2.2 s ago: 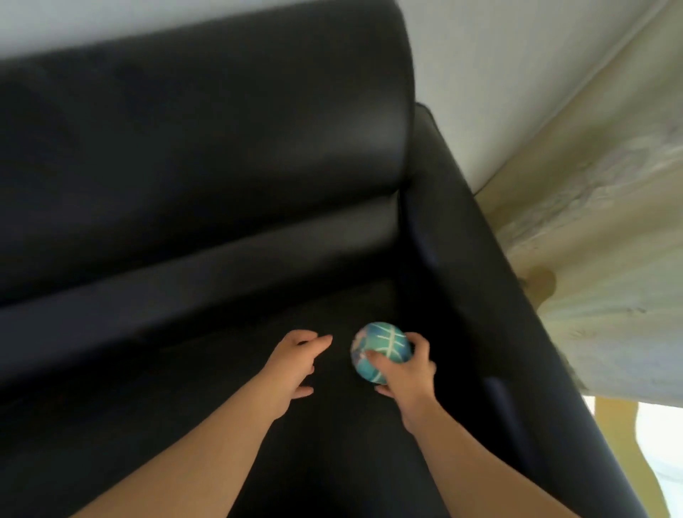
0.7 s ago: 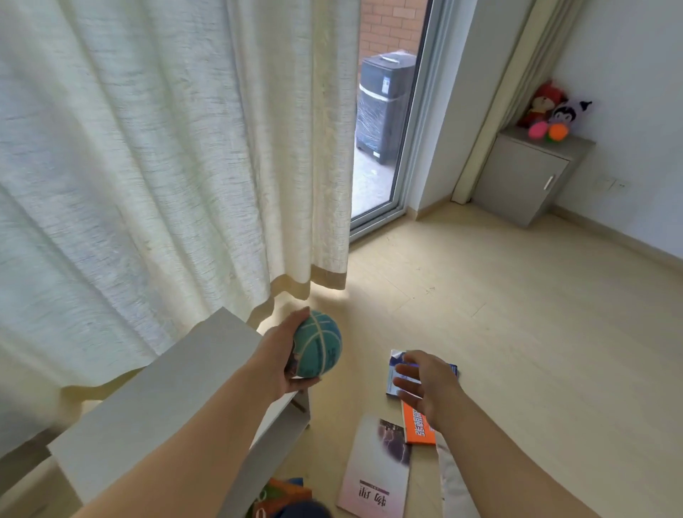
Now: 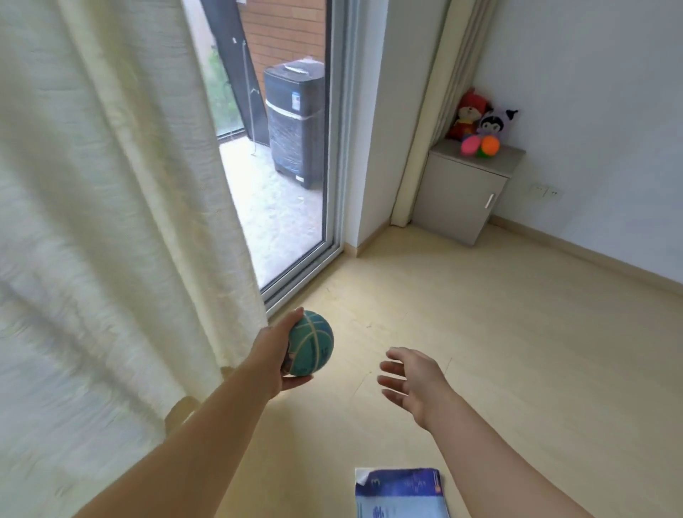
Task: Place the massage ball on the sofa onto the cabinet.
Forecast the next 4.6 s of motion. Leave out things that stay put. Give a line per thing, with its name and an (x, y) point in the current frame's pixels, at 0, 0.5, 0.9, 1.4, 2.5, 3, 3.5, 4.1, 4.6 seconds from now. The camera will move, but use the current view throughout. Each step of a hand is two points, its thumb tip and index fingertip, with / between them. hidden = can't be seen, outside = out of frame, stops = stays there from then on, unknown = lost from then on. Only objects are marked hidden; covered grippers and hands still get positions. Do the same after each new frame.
small teal basketball-pattern ball: (307, 343) (404, 200) (435, 159) (464, 121) (490, 143) (488, 145) (485, 150) (482, 150) (491, 131)
pink and blue spiky ball: (471, 145) (471, 145) (471, 145) (471, 145) (473, 139) (471, 142) (472, 139) (470, 137) (478, 125)
left hand: (306, 310)/(304, 326) (405, 182)/(401, 195) (436, 141)/(427, 157) (465, 112)/(461, 118) (482, 134)/(479, 134) (477, 141)/(468, 133) (481, 138)/(467, 134) (476, 138)/(460, 133) (472, 123)/(469, 125)
right hand: (389, 352)/(385, 356) (446, 221)/(444, 222) (479, 175)/(478, 174) (494, 141)/(492, 140) (488, 141)/(489, 141) (487, 146)/(488, 140) (483, 149)/(486, 147) (480, 149)/(485, 149) (492, 129)/(496, 126)

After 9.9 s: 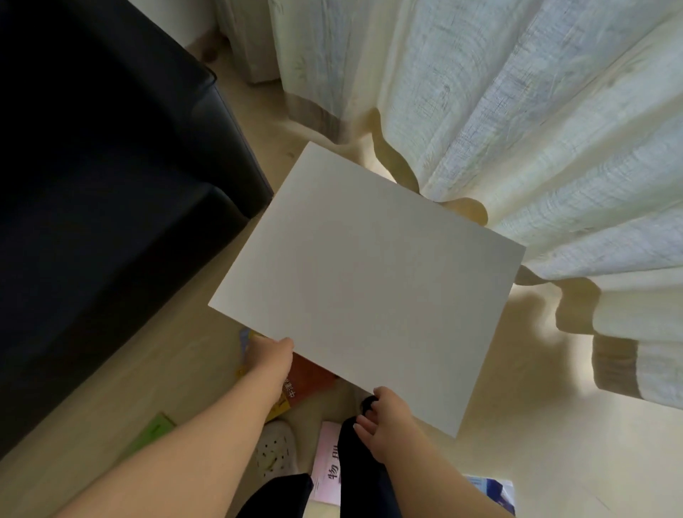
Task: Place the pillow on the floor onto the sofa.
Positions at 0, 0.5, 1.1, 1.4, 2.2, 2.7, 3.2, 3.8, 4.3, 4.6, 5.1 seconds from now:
white open-front nightstand: (374, 283) (372, 273) (377, 224) (375, 193) (389, 147) (400, 159) stops
left hand: (283, 344)/(282, 346) (302, 341)/(294, 335) (319, 275)/(322, 278) (327, 219)/(326, 221) (346, 175)/(342, 179) (254, 319)/(257, 317) (169, 492)/(167, 497) outside outside outside outside
right hand: (370, 390)/(368, 399) (390, 386)/(383, 383) (406, 313)/(397, 315) (411, 250)/(402, 259) (424, 193)/(417, 208) (328, 326)/(327, 333) (236, 466)/(231, 478) outside outside outside outside

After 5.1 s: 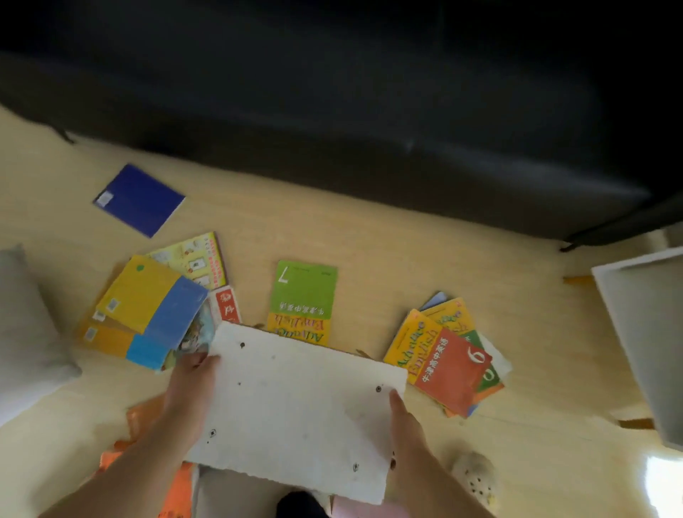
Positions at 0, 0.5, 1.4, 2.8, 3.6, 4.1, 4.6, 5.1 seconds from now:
small white-topped stool: (299, 411) (633, 431) (606, 358) (547, 392) (594, 399) (594, 399) (594, 399) hidden
left hand: (215, 355)/(219, 356) (578, 323)/(589, 329) (586, 295)/(583, 287) (544, 321)/(539, 315) outside outside (265, 447)/(281, 435) (51, 514)/(72, 486)
right hand: (385, 388)/(372, 414) outside/(631, 475) (644, 419)/(623, 421) (588, 462)/(567, 457) outside outside (435, 419)/(451, 454) (195, 432)/(192, 458)

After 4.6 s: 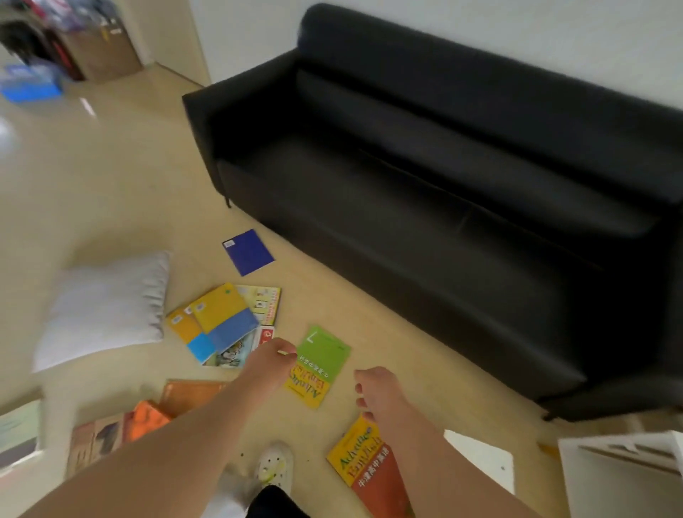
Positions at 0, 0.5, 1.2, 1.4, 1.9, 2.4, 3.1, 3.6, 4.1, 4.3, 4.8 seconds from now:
rectangular beige pillow: (226, 497) (226, 497) (226, 497) (226, 497) outside (152, 507) (225, 237) (331, 151) (473, 160) (484, 188) (470, 211)
left hand: (290, 357)/(297, 355) (202, 353)/(209, 349) (201, 484)/(207, 478) (212, 513)/(216, 508) outside outside (215, 257)/(202, 271) (313, 157)/(306, 167) (457, 164)/(451, 168) (472, 196)/(467, 201) (457, 179)/(445, 173)
right hand: (354, 373)/(353, 381) (262, 349)/(261, 353) (243, 448)/(244, 452) (241, 470)/(241, 473) (214, 500)/(235, 490) (162, 471)/(173, 466) (249, 201)/(262, 210) (394, 150)/(386, 164) (542, 167)/(531, 176) (551, 201)/(543, 211) (506, 224)/(516, 238)

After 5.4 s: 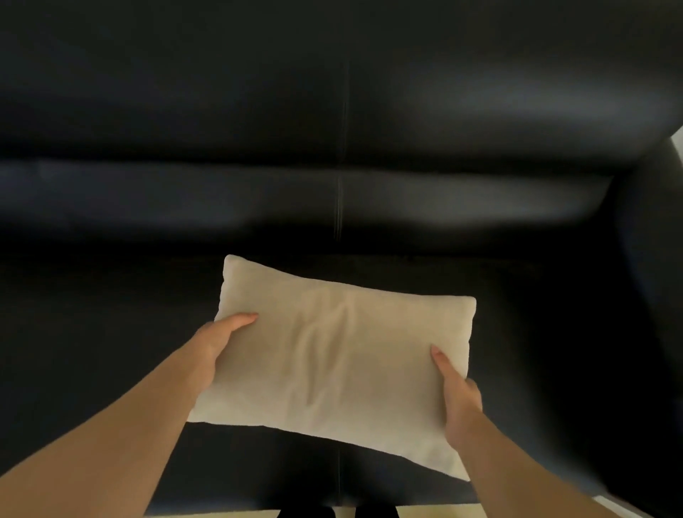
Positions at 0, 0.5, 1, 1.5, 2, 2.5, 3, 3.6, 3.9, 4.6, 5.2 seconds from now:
rectangular beige pillow: (336, 361) (496, 252) (505, 257) (476, 255) (476, 255) hidden hidden hidden hidden hidden hidden
left hand: (261, 316)/(243, 326) (413, 245)/(375, 232) (440, 268)/(402, 249) (405, 306)/(388, 276) outside outside unknown
right hand: (433, 343)/(442, 374) (637, 254)/(613, 266) (610, 244)/(597, 272) (486, 293)/(477, 301) outside outside outside outside outside outside outside

